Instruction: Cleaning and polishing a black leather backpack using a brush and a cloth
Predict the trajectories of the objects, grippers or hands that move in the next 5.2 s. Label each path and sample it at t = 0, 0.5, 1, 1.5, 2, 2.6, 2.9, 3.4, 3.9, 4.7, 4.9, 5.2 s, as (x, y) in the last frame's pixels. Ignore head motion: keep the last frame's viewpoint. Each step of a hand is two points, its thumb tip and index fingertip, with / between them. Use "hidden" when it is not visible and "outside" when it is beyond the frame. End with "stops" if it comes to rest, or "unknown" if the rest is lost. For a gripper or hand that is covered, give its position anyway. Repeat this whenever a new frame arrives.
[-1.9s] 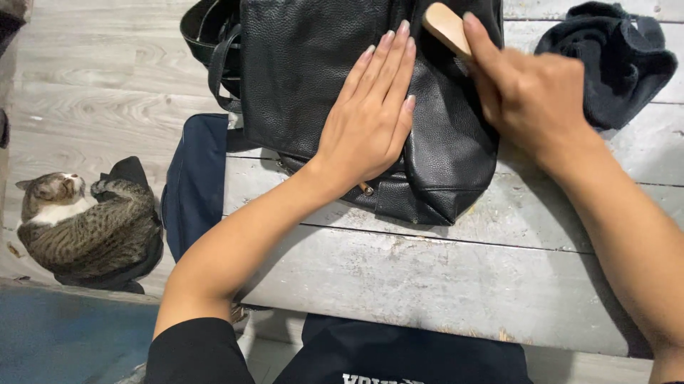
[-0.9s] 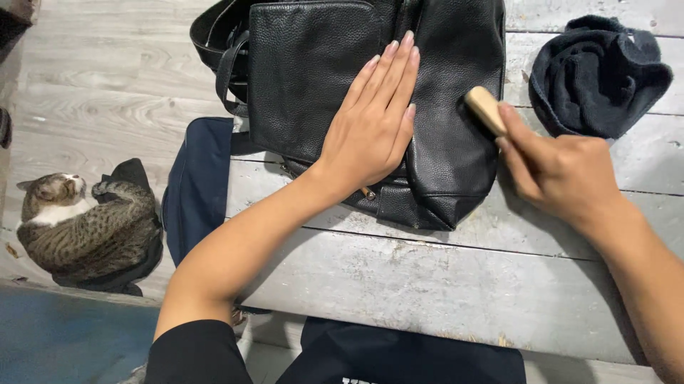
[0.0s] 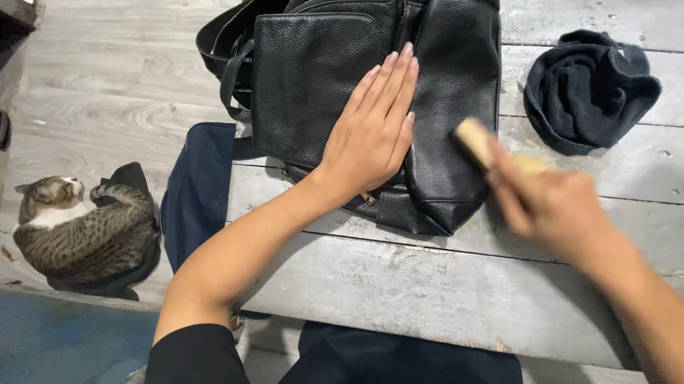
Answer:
black leather backpack: (370, 92) (370, 92) (370, 92) (370, 92) (370, 92) (370, 92) (370, 92) (370, 92) (370, 92) (377, 105) (375, 104) (396, 103)
wooden-handled brush: (496, 164) (461, 208) (468, 246) (478, 295) (456, 279) (448, 274) stops
dark navy cloth: (590, 93) (590, 93) (590, 93) (584, 85) (571, 86) (479, 32) (448, 170) (463, 52) (573, 102) (582, 104) stops
left hand: (412, 117)/(416, 64) (413, 118)/(418, 63) (458, 254)/(485, 198) (470, 286)/(448, 278) (453, 273)/(443, 279) (431, 157)/(409, 88) (416, 147)/(407, 90) (414, 154)/(407, 93) (402, 129)/(410, 78) (329, 62)/(267, 53) (326, 60)/(267, 51) (321, 59)/(283, 32)
right hand: (499, 185)/(493, 145) (467, 232)/(462, 186) (459, 235)/(452, 218) (557, 100)/(621, 30) (562, 97)/(575, 58) (477, 24)/outside (461, 181)/(443, 154) (477, 73)/(469, 39) (551, 128)/(572, 77) (405, 147)/(468, 65) (471, 145)/(488, 65) (517, 140)/(527, 132)

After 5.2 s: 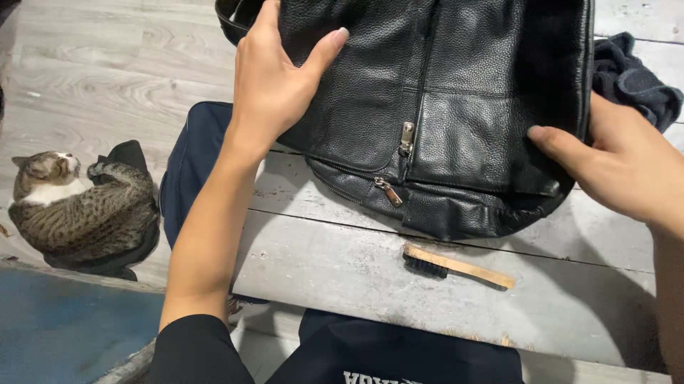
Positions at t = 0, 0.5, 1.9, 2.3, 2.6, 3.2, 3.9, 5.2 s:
black leather backpack: (417, 85) (395, 76) (401, 97) stops
wooden-handled brush: (457, 267) (457, 267) (457, 267) (461, 261) (528, 211) (530, 119) (524, 183) (532, 146)
left hand: (341, 33)/(300, 1) outside (498, 189)/(494, 87) (495, 187)/(504, 85) (493, 186)/(502, 86) (455, 98)/(478, 37) (485, 102)/(492, 58) (485, 103)/(488, 60)
right hand: (542, 131)/(552, 123) (518, 111)/(513, 77) (502, 151)/(558, 96) (464, 279)/(479, 267) (547, 234)/(539, 225) (530, 135)/(520, 92) (516, 200)/(507, 154) (524, 168)/(521, 109)

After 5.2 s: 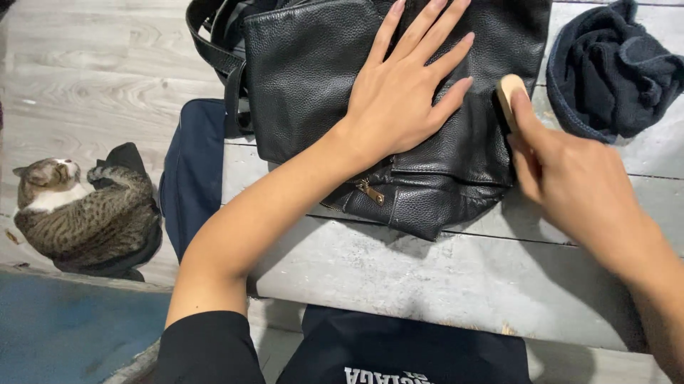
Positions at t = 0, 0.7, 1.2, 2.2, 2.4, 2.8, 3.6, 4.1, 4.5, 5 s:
wooden-handled brush: (524, 126) (512, 156) (513, 144) (498, 190) (528, 105) (519, 110) (521, 38) (519, 57) (521, 21) (528, 78)
left hand: (472, 82)/(474, 35) (471, 83)/(473, 36) (470, 80)/(474, 35) (467, 81)/(472, 36) (469, 84)/(474, 37) (465, 82)/(469, 16) (459, 82)/outside (467, 82)/outside (471, 88)/outside (462, 92)/(460, 0)
right hand: (517, 150)/(511, 86) (517, 201)/(505, 117) (506, 179)/(509, 107) (504, 230)/(492, 155) (523, 133)/(527, 71) (516, 142)/(508, 71) (535, 60)/outside (524, 99)/(519, 18) (520, 45)/outside (526, 106)/(519, 33)

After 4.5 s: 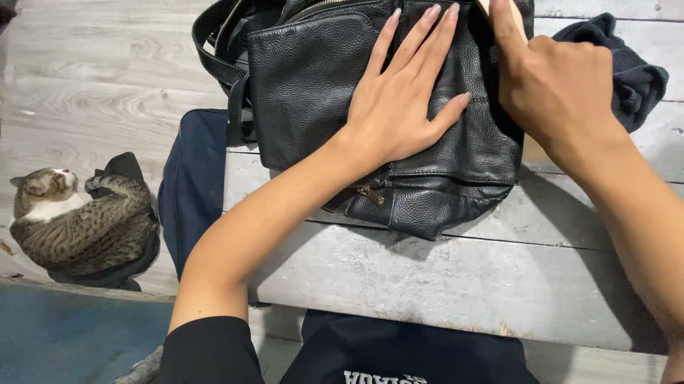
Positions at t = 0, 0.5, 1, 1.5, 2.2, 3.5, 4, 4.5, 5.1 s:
wooden-handled brush: (515, 34) (523, 87) (520, 97) (528, 96) (531, 116) (678, 35) (658, 47) (640, 69) (640, 69)
dark navy cloth: (616, 70) (616, 70) (616, 70) (616, 70) (616, 70) (616, 70) (616, 70) (593, 84) (590, 87)
left hand: (469, 96)/(456, 15) (461, 100)/(458, 15) (455, 90)/(459, 14) (454, 86)/(460, 13) stops
right hand: (514, 56)/outside (521, 112)/(513, 45) (517, 112)/(502, 59) (524, 112)/(519, 59) (529, 130)/(521, 82) (667, 38)/(667, 32) (648, 53)/(656, 33) (566, 115)/(592, 52) (593, 98)/(609, 48)

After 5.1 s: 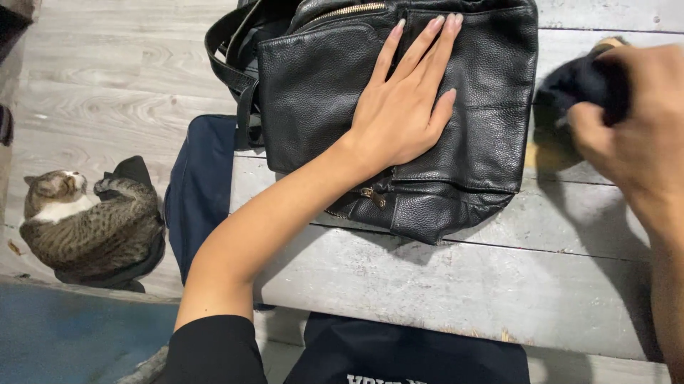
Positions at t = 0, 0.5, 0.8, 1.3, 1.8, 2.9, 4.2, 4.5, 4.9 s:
wooden-handled brush: (613, 45) (613, 45) (613, 45) (613, 45) (613, 45) (613, 45) (613, 45) (613, 45) (641, 61)
dark navy cloth: (579, 98) (479, 65) (482, 168) (470, 98) (484, 52) (490, 171) (578, 106) stops
left hand: (452, 92)/(457, 24) (450, 91)/(457, 25) (440, 92)/(454, 25) (439, 90)/(455, 25) (444, 94)/(460, 30) (440, 85)/(456, 28) stops
right hand: (588, 108)/(602, 60) (468, 90)/(482, 54) (482, 177)/(469, 135) (470, 114)/(474, 80) (483, 73)/(483, 39) (498, 183)/(486, 155) unknown

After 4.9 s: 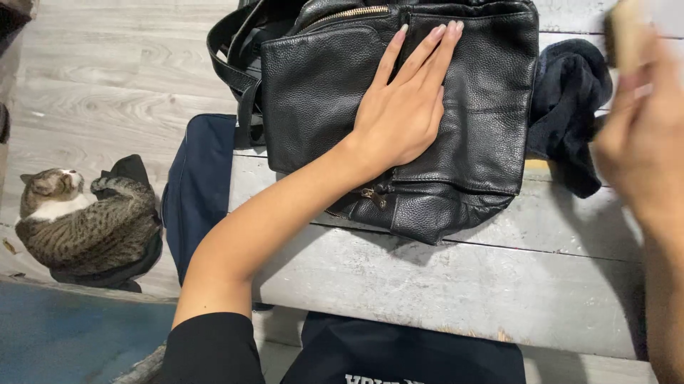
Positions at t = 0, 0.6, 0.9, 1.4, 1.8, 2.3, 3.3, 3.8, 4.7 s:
wooden-handled brush: (633, 66) (501, 160) (493, 167) (490, 218) (490, 213) (511, 201) (485, 215) (458, 254) (492, 226)
right hand: (590, 91)/(603, 46) (497, 168)/(496, 133) (487, 179)/(487, 139) (490, 227)/(497, 178) (492, 233)/(503, 176) (492, 233)/(519, 167) (468, 245)/(490, 178) (450, 283)/(463, 214) (515, 282)/(487, 204)

